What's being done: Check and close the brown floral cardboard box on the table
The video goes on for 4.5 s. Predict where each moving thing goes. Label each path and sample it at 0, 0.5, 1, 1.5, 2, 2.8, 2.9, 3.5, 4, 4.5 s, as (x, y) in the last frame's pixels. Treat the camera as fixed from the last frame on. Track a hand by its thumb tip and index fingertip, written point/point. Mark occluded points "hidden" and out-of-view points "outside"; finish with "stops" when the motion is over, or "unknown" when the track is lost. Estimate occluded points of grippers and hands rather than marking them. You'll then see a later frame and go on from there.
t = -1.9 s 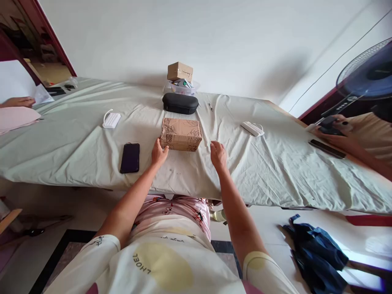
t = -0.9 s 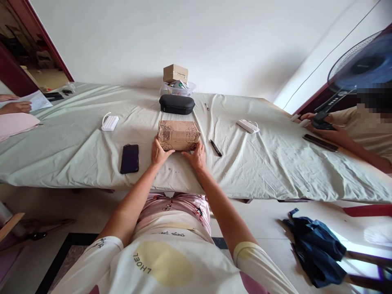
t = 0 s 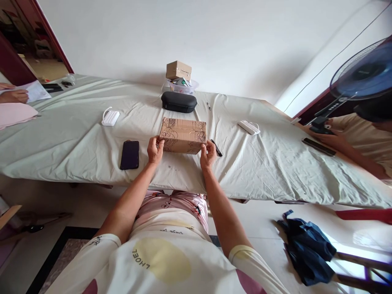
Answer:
brown floral cardboard box: (183, 135) (182, 134) (181, 133) (180, 131) (180, 137) (170, 133) (171, 132) (177, 135) stops
left hand: (163, 139)/(160, 140) (163, 140)/(160, 144) (172, 146)/(160, 139) (176, 145)/(157, 134) (164, 139)/(159, 139) (176, 148)/(168, 134) (178, 151)/(172, 136) (175, 151)/(173, 138) (166, 142)/(164, 134) (178, 152)/(164, 135)
right hand: (204, 144)/(203, 141) (195, 145)/(198, 148) (190, 148)/(196, 147) (186, 146)/(198, 141) (200, 144)/(201, 143) (181, 155)/(178, 153) (184, 153)/(182, 145) (191, 148)/(193, 137) (190, 153)/(190, 145) (182, 151)/(192, 143)

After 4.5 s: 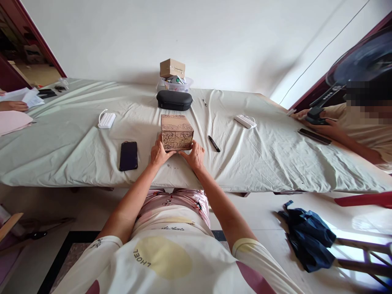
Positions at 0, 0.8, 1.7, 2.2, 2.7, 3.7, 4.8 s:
brown floral cardboard box: (176, 133) (176, 129) (174, 132) (173, 132) (177, 132) (184, 138) (181, 136)
left hand: (176, 150)/(161, 134) (171, 147)/(160, 132) (164, 143)/(160, 131) (169, 144)/(153, 132) (177, 150)/(156, 130) (173, 151)/(161, 131) (167, 143)/(157, 132)
right hand: (180, 149)/(190, 140) (186, 148)/(185, 144) (179, 154)/(180, 158) (184, 149)/(183, 148) (178, 155)/(173, 152) (200, 143)/(208, 131) (200, 143)/(200, 136)

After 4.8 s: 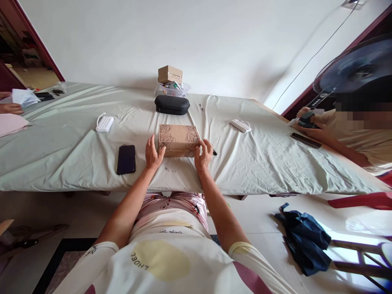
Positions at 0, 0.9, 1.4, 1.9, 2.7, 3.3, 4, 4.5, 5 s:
left hand: (165, 146)/(155, 136) (168, 150)/(166, 139) (165, 151)/(160, 136) (161, 149)/(153, 137) (172, 152)/(154, 136) (170, 149)/(154, 136) (162, 143)/(158, 142) (160, 153)/(157, 151) (172, 150)/(155, 142)
right hand: (198, 147)/(197, 140) (192, 152)/(194, 139) (189, 153)/(193, 139) (189, 154)/(193, 139) (183, 151)/(198, 137) (194, 148)/(200, 139) (197, 142)/(197, 137) (193, 155)/(193, 151) (182, 150)/(195, 142)

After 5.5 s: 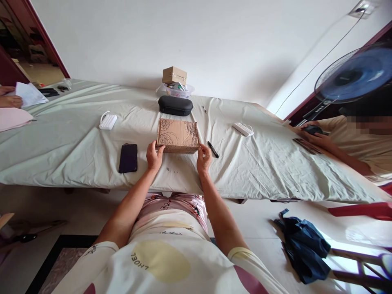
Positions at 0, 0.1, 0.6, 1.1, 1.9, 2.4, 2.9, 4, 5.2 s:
left hand: (163, 144)/(156, 141) (161, 144)/(157, 143) (161, 151)/(159, 150) (172, 152)/(156, 142) unknown
right hand: (200, 148)/(199, 144) (199, 149)/(198, 146) (192, 155)/(194, 151) (184, 152)/(196, 147) (188, 154)/(197, 141) (189, 152)/(192, 151) (182, 156)/(183, 159) (188, 135)/(192, 125) (194, 138)/(201, 125)

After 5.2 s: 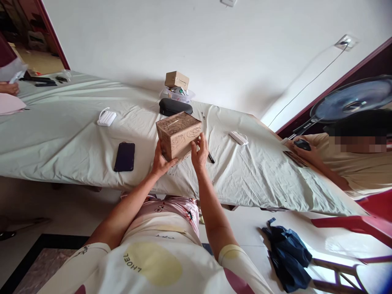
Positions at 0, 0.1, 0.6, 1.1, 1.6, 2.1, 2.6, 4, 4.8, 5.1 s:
brown floral cardboard box: (179, 135) (179, 135) (173, 136) (180, 143) (180, 141) (179, 141) (178, 138) (176, 138) (180, 144) (180, 144)
left hand: (178, 160)/(160, 139) (177, 159)/(159, 138) (169, 151)/(160, 137) (165, 150)/(165, 141) (175, 158)/(175, 145) (170, 154)/(169, 145) (164, 151)/(164, 150) (173, 144)/(167, 132) (174, 149)/(170, 144) (172, 150)/(170, 144)
right hand: (193, 142)/(201, 130) (191, 145)/(197, 134) (191, 152)/(195, 144) (192, 151)/(192, 154) (176, 157)/(176, 147) (190, 154)/(194, 145) (188, 153)/(189, 143) (190, 153)/(188, 153) (189, 153)/(188, 152) (192, 153)/(192, 151)

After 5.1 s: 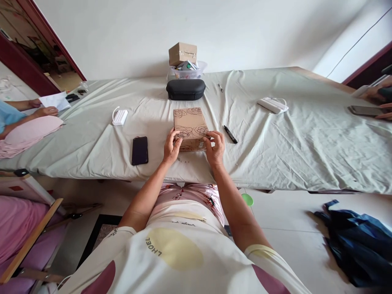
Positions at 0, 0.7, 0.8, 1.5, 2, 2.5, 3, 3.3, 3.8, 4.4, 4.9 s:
left hand: (181, 138)/(180, 132) (169, 138)/(172, 133) (171, 138)/(174, 135) (180, 139)/(170, 127) (181, 143)/(172, 129) (177, 139)/(169, 130) (179, 141)/(171, 129) (181, 142)/(174, 129) (178, 143)/(174, 130) stops
right hand: (205, 137)/(205, 134) (205, 138)/(205, 136) (207, 138)/(207, 136) (177, 142)/(173, 133) (210, 135)/(211, 123) (212, 137)/(214, 133) (216, 135)/(215, 132) stops

